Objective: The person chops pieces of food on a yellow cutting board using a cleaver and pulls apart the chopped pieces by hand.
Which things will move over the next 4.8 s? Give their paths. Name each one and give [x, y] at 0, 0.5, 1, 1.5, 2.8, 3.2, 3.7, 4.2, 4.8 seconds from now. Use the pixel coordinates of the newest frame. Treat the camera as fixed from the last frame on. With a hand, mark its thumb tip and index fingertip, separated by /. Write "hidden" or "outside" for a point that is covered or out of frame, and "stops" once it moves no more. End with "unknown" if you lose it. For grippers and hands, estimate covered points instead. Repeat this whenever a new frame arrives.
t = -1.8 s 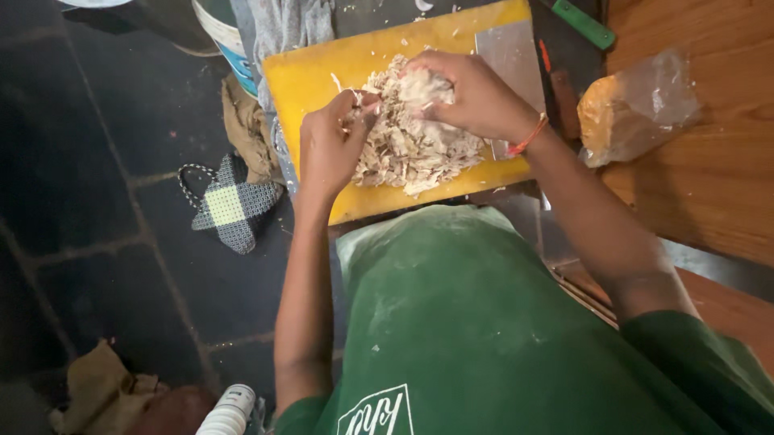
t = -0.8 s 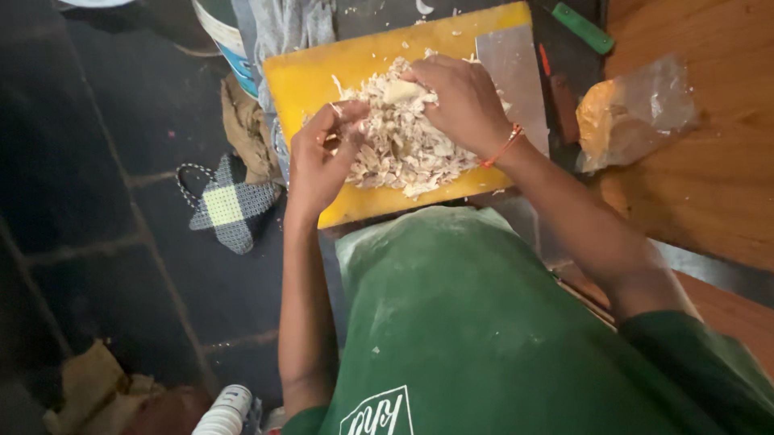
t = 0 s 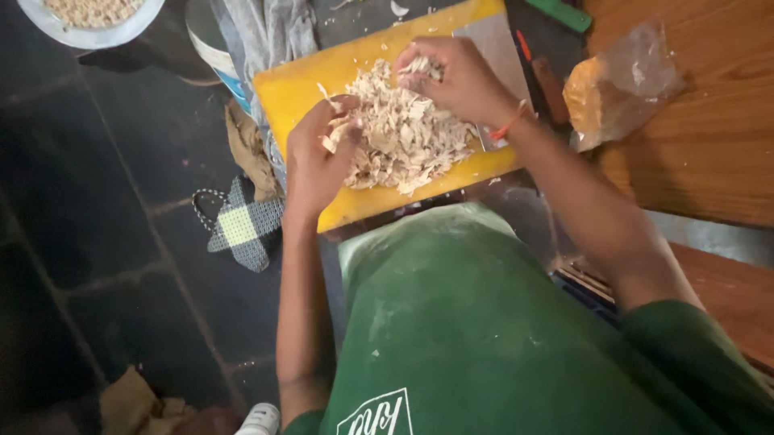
steel cleaver: [499, 75] [499, 75] [499, 75] [499, 75] [506, 92] [498, 78] [459, 78] [459, 56] [481, 36]
pile of shredded chicken: [397, 133] [404, 130] [412, 115] [394, 119] [410, 121] [422, 120] [422, 119] [418, 115] [419, 108]
left hand: [356, 123]/[352, 104] [334, 136]/[325, 118] [404, 131]/[399, 101] [360, 122]/[314, 94] [408, 179]/[404, 150] [368, 137]/[349, 114] [369, 135]/[356, 118] [369, 134]/[355, 114] [366, 129]/[351, 108]
right hand: [403, 81]/[402, 69] [451, 97]/[445, 88] [448, 110]/[446, 109] [399, 123]/[416, 67] [528, 158]/[549, 114] [522, 135]/[532, 105] [505, 110]/[507, 97] [493, 101]/[502, 74] [506, 79]/[518, 56]

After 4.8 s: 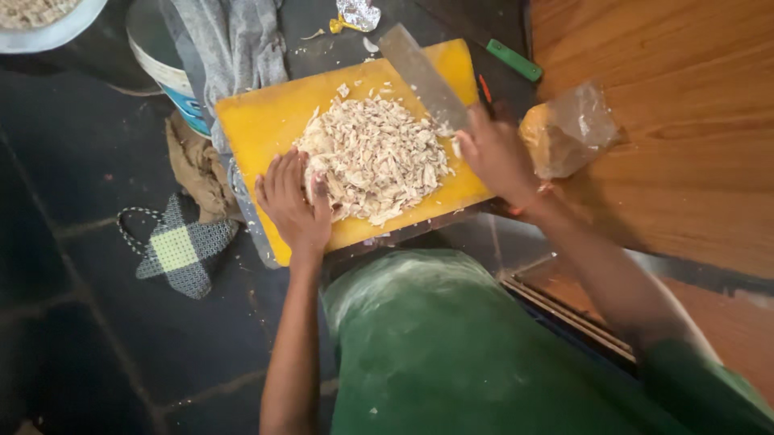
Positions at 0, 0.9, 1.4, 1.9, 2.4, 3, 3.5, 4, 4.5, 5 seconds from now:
steel cleaver: [432, 87] [422, 109] [390, 93] [329, 124] [312, 132] [315, 108] [305, 135] [314, 129] [285, 99] [298, 155]
pile of shredded chicken: [373, 157] [376, 158] [378, 159] [365, 166] [367, 166] [365, 157] [364, 166] [366, 180] [364, 176] [372, 159]
left hand: [318, 178]/[301, 154] [318, 180]/[300, 157] [320, 181]/[302, 157] [325, 185]/[305, 162] [325, 184]/[306, 162] [327, 182]/[310, 174] [332, 209]/[306, 184] [325, 176]/[306, 160] [326, 178]/[304, 161] [304, 197]/[292, 178]
right hand: [458, 135]/[468, 115] [451, 148]/[457, 124] [443, 135]/[448, 116] [373, 142]/[372, 133] [357, 147]/[359, 139] [361, 141]/[366, 130] [355, 157]/[348, 136] [372, 155]/[369, 132] [351, 145]/[355, 125] [344, 176]/[343, 161]

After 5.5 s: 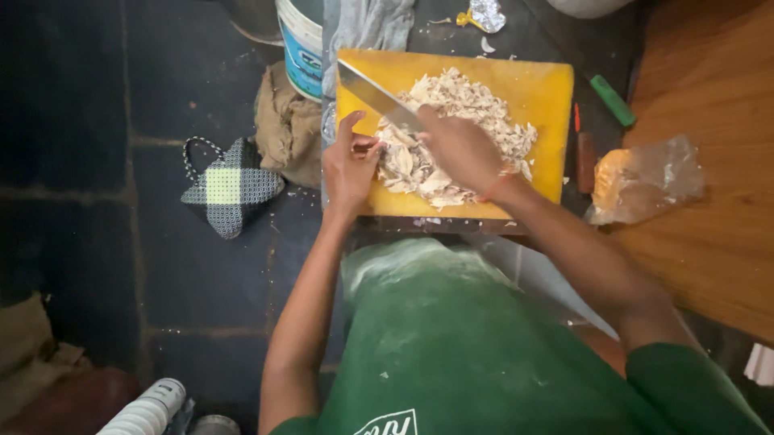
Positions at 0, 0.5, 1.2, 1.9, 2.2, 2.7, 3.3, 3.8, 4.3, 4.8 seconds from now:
steel cleaver: [387, 104] [400, 89] [393, 93] [411, 113] [421, 101] [414, 112] [419, 104] [407, 124] [390, 124] [412, 121]
pile of shredded chicken: [453, 133] [450, 143] [464, 119] [467, 122] [477, 115] [471, 118] [473, 125] [473, 122] [469, 122] [476, 114]
left hand: [383, 145]/[363, 112] [392, 145]/[367, 116] [394, 145]/[393, 136] [391, 141]/[390, 119] [393, 147]/[395, 128] [399, 166]/[396, 139] [397, 162]/[395, 152] [382, 169]/[389, 157] [385, 169]/[385, 163] [381, 132]/[375, 113]
right hand: [418, 133]/[422, 120] [443, 140]/[446, 110] [420, 137]/[427, 121] [433, 149]/[444, 134] [441, 160]/[451, 144] [431, 155]/[443, 141] [433, 162]/[445, 142] [427, 180]/[439, 165] [410, 165]/[421, 151] [430, 159]/[441, 142]

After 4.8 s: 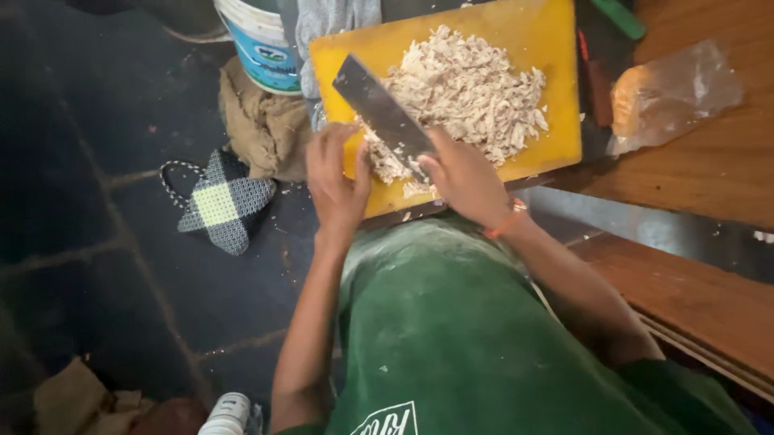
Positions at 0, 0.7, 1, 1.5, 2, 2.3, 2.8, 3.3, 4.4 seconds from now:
steel cleaver: [391, 123] [517, 85] [434, 64] [442, 88] [436, 114] [519, 108] [458, 116] [467, 126] [467, 78]
pile of shredded chicken: [457, 99] [439, 124] [413, 128] [406, 123] [389, 153] [367, 105] stops
left hand: [362, 147]/[350, 129] [426, 97]/[407, 43] [403, 91]/[399, 64] [357, 93]/[349, 88] [372, 95]/[377, 72] [332, 131]/[322, 91] [308, 175]/[300, 118] [306, 164]/[282, 132] [279, 159]/[268, 145]
right hand: [421, 159]/[428, 137] [522, 121]/[529, 101] [474, 95]/[471, 77] [490, 125]/[473, 94] [468, 176]/[458, 143] [533, 173]/[525, 136] [500, 173]/[487, 137] [488, 178]/[483, 153] [491, 114]/[479, 86]

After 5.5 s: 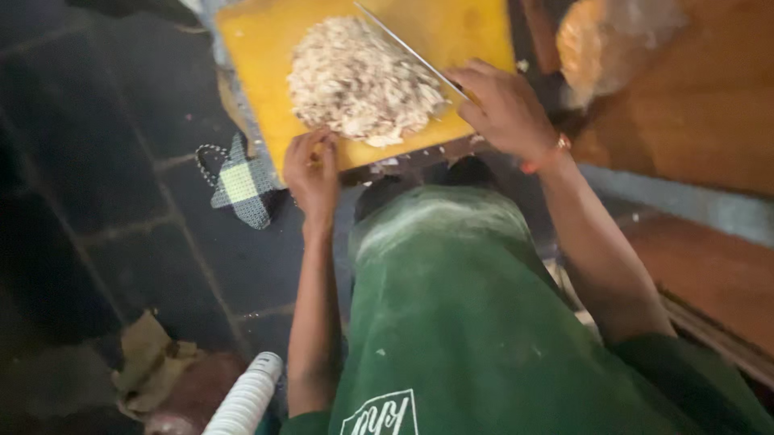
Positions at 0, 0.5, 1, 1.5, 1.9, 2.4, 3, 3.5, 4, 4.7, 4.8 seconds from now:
steel cleaver: [414, 54] [425, 68] [453, 73] [466, 80] [443, 57] [403, 53] [370, 176] [350, 120] [344, 115] [344, 83] [344, 85]
pile of shredded chicken: [363, 82] [363, 82] [363, 82] [363, 82] [363, 82] [352, 80] [382, 106] [360, 89] [334, 53] [351, 45] [343, 45]
left hand: [330, 138]/[326, 131] [435, 149]/[430, 145] [497, 181]/[494, 167] [491, 179]/[487, 176] [440, 135]/[438, 127] [271, 7]/outside [367, 31]/[392, 34] [342, 40]/[370, 34] [375, 83]/[398, 40] [354, 48]/[368, 3] [361, 53]/[375, 0]
right hand: [461, 109]/[445, 83] [465, 109]/[457, 87] [484, 112]/[478, 98] [503, 126]/[492, 98] [479, 107]/[467, 78] [437, 121]/[432, 85] [426, 191]/[423, 179] [401, 105]/[407, 94] [395, 106]/[389, 102] [392, 61]/[397, 61] [389, 59]/[391, 59]

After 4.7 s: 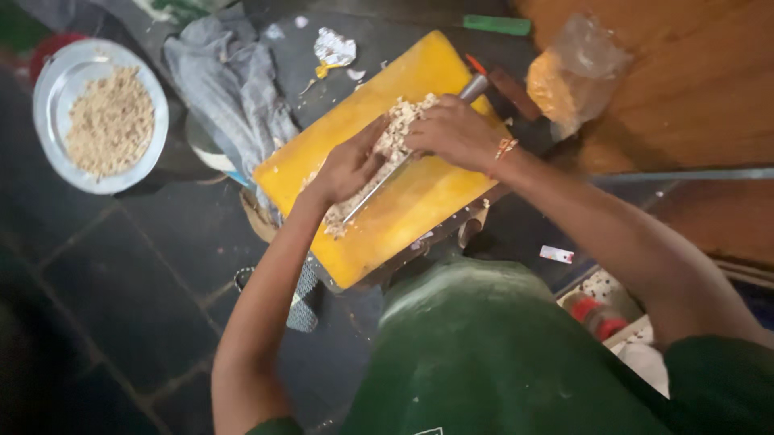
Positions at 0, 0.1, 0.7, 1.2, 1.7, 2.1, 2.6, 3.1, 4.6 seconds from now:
steel cleaver: [385, 181] [384, 182] [377, 202] [442, 143] [401, 104] [407, 76] [390, 83] [402, 78] [383, 94]
pile of shredded chicken: [380, 151] [374, 153] [362, 155] [362, 162] [377, 143] [365, 155] stops
left hand: [385, 153]/[386, 118] [392, 155]/[392, 115] [320, 157]/[325, 136] [330, 184]/[308, 161] [375, 172]/[348, 147] [402, 149]/[382, 120] [397, 150]/[389, 124] [400, 148]/[389, 124] [401, 157]/[393, 143]
right hand: [418, 153]/[422, 152] [415, 153]/[417, 152] [405, 180]/[409, 170] [477, 153]/[487, 145] [451, 143]/[444, 128] [440, 118]/[436, 93] [439, 111]/[437, 93] [432, 105]/[435, 86] [424, 117]/[421, 95]

